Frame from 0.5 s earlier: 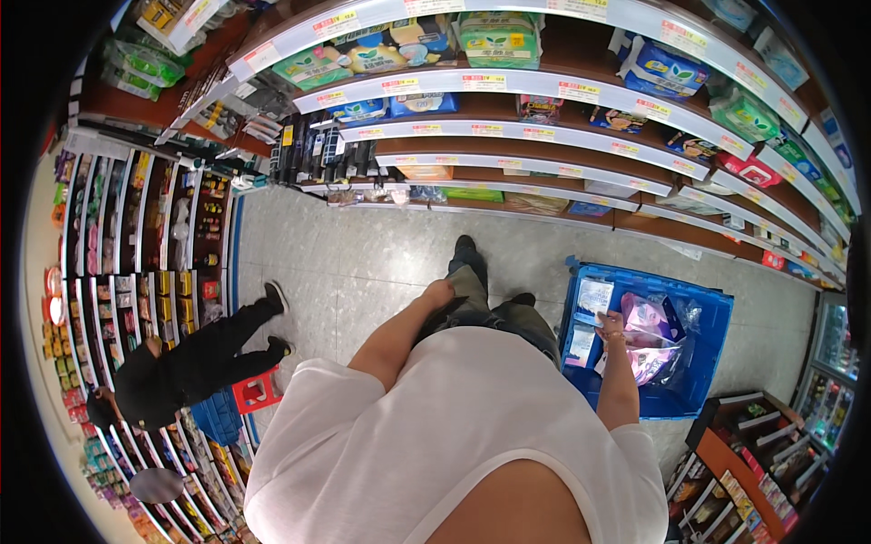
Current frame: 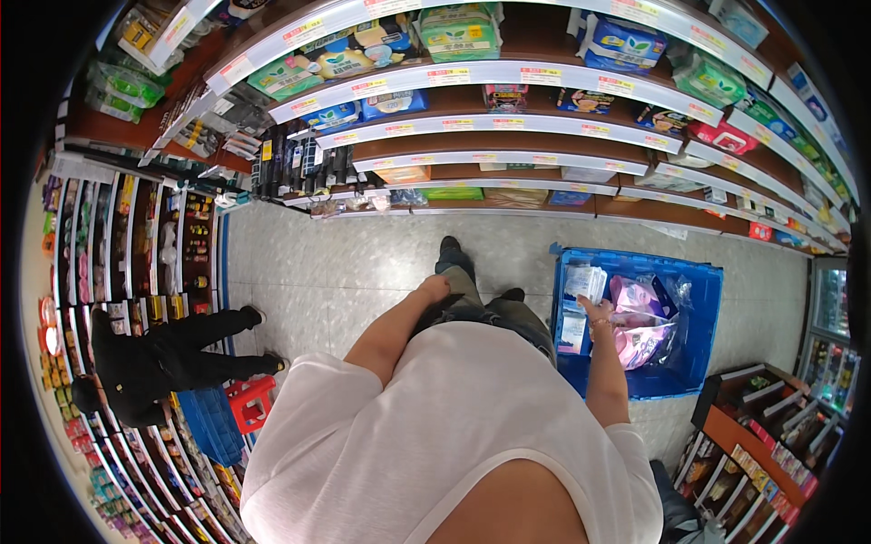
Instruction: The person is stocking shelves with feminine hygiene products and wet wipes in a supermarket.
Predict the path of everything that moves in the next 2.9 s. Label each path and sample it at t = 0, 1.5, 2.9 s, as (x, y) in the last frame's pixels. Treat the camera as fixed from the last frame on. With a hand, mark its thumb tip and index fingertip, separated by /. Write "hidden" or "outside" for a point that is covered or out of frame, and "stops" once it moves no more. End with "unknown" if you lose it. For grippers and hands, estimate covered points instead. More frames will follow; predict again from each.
white Pure Cotton sanitary pad pack: (585, 283) (563, 304) (571, 302)
left hand: (448, 288)/(446, 288) (554, 339)/(568, 274) (549, 357)/(568, 274)
right hand: (578, 297)/(596, 299) (586, 345)/(593, 301) (555, 355)/(604, 301)

